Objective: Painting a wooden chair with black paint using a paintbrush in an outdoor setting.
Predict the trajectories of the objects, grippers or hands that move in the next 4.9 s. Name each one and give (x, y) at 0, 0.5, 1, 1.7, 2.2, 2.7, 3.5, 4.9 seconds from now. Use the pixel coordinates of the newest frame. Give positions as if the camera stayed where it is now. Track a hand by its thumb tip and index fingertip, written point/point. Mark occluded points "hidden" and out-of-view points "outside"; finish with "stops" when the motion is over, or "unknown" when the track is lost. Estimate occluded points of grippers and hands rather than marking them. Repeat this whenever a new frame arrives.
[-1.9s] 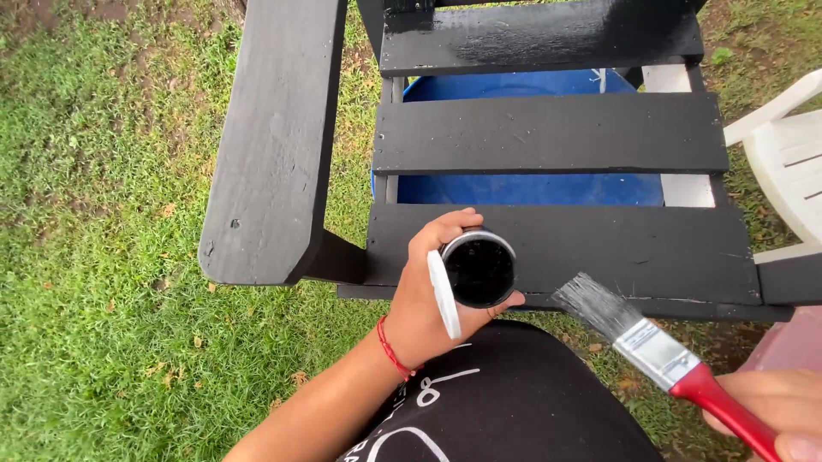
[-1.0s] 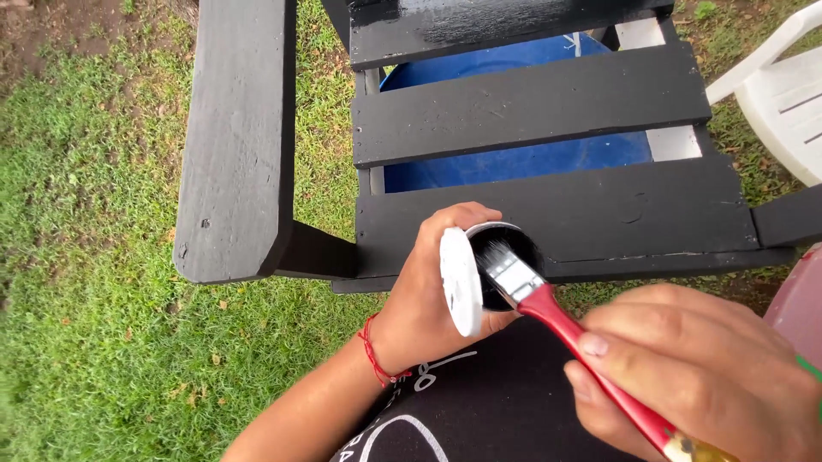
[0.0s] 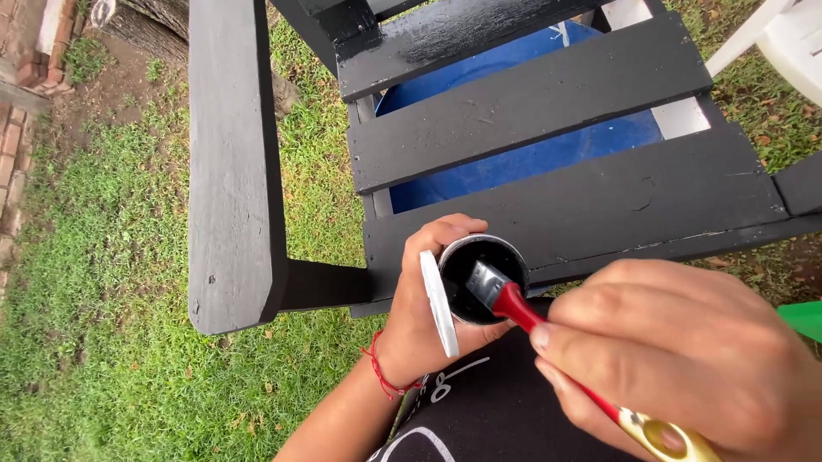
small black paint jar with white flip lid: (479, 281) (497, 288) (497, 307) (450, 262) (438, 245) (450, 244) (438, 241) (432, 241)
paintbrush with red and yellow handle: (550, 344) (574, 324) (581, 340) (603, 211) (566, 141) (402, 29) (355, 26) (336, 31)
left hand: (514, 321)/(462, 237) (512, 342)/(488, 236) (474, 370)/(504, 254) (456, 316)/(465, 223) (462, 282)/(439, 220) (475, 272)/(440, 222) (461, 267)/(429, 223) (457, 265)/(428, 224)
right hand: (537, 353)/(544, 340) (546, 338)/(542, 320) (540, 352)/(535, 338) (601, 213)/(596, 203) (597, 117)/(586, 124) (405, 14)/(409, 17) (360, 10)/(356, 14) (337, 21)/(335, 22)

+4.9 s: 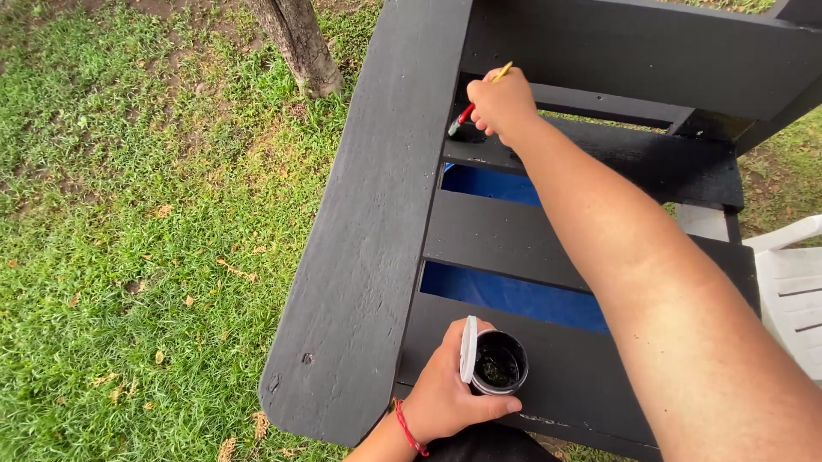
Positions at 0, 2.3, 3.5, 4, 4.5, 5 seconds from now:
paintbrush with red and yellow handle: (475, 105) (537, 111) (601, 103) (591, 99) (577, 94) (611, 105)
right hand: (481, 98)/(480, 98) (563, 105)/(559, 100) (600, 93)/(593, 101) (599, 89)/(587, 97) (585, 88)/(575, 92) (612, 101)/(604, 107)

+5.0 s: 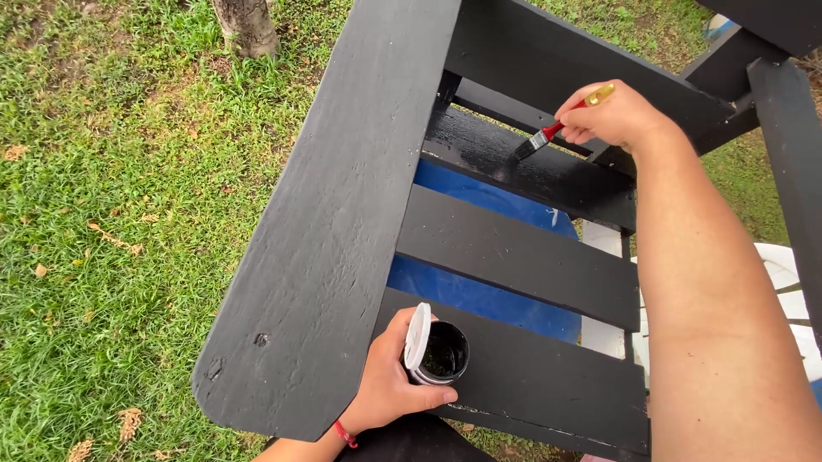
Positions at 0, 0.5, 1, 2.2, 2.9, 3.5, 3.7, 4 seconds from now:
paintbrush with red and yellow handle: (560, 124) (536, 95) (549, 123) (459, 105) (455, 135) (544, 153) (453, 124) (473, 124)
right hand: (562, 121)/(554, 125) (536, 94)/(530, 93) (555, 116)/(545, 117) (467, 102)/(466, 109) (466, 127)/(474, 125) (539, 139)/(543, 151) (467, 117)/(470, 120) (491, 114)/(493, 119)

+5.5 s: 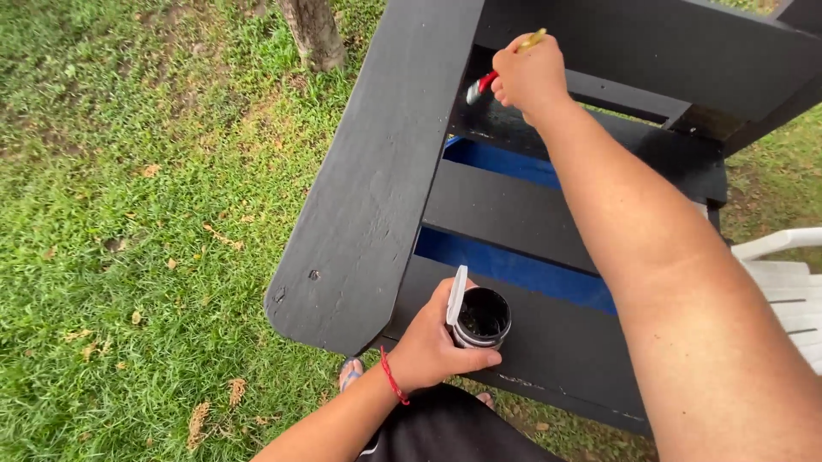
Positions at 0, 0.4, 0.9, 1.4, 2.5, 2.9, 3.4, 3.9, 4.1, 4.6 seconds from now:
paintbrush with red and yellow handle: (496, 73) (495, 98) (493, 75) (476, 75) (501, 104) (513, 84) (504, 104) (489, 123) (470, 126) (488, 137)
right hand: (509, 65)/(504, 75) (509, 84)/(504, 91) (503, 70)/(496, 75) (494, 77)/(488, 72) (512, 93)/(524, 95) (521, 85)/(507, 97) (511, 94)/(502, 105) (491, 125)/(487, 138) (475, 128)/(471, 135) (494, 141)/(503, 147)

